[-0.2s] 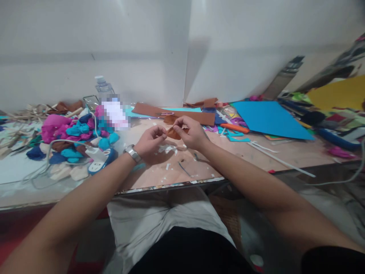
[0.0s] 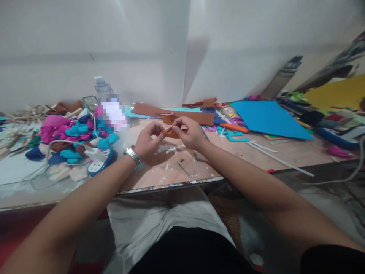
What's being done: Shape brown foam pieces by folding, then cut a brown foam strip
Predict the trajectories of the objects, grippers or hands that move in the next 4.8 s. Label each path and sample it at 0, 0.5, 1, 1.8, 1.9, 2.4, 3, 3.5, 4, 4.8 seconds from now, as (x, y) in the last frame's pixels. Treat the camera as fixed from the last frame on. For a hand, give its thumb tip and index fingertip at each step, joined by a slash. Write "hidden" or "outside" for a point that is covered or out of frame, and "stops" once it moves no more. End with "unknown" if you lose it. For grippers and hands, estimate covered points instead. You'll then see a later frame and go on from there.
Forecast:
partly folded brown foam strip: (172, 133) (173, 134) (173, 135) (173, 137) (173, 137) (172, 140) stops
left hand: (168, 133)/(164, 132) (166, 135)/(164, 135) (167, 137)/(165, 139) (168, 141)/(167, 144) (166, 139)/(168, 140) (168, 144)/(168, 142) (170, 135)/(168, 138) (169, 134)/(168, 137) (169, 136)/(172, 136) (169, 134)/(168, 139)
right hand: (173, 126)/(174, 128) (174, 125)/(175, 127) (173, 126)/(175, 128) (173, 128)/(175, 130) (172, 128)/(175, 130) (170, 134)/(172, 136) (168, 136)/(171, 136) (168, 136)/(171, 136) (168, 136)/(173, 135) (169, 135)/(167, 133)

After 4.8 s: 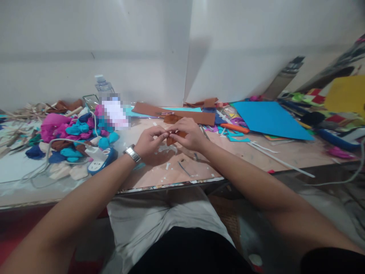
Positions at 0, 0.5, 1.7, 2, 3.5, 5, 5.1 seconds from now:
left hand: (170, 133)/(169, 139) (170, 142)/(168, 145) (170, 135)/(170, 135) (170, 135)/(169, 138) (170, 133)/(169, 139) (172, 139)/(171, 136) (172, 138)/(170, 136)

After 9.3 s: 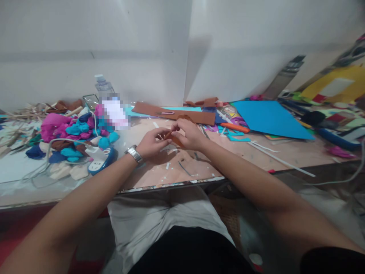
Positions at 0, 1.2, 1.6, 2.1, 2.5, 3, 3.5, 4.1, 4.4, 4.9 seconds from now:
partly folded brown foam strip: (176, 139) (169, 138) (169, 138) (170, 140) (173, 140) (176, 139) (175, 138) (172, 139) stops
left hand: (172, 140)/(173, 134) (169, 132)/(170, 133) (169, 132)/(169, 134) (170, 135)/(173, 135) (170, 135)/(172, 136) (172, 140)/(173, 131) (168, 139)/(171, 130) (171, 136)/(171, 128) stops

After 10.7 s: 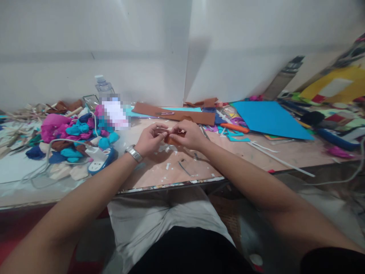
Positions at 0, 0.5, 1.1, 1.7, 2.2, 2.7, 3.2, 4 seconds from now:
left hand: (170, 134)/(168, 129) (170, 134)/(168, 129) (171, 134)/(169, 126) (166, 134)/(162, 139) (165, 134)/(162, 138) (165, 135)/(161, 139) (163, 132)/(161, 134) (166, 133)/(165, 135)

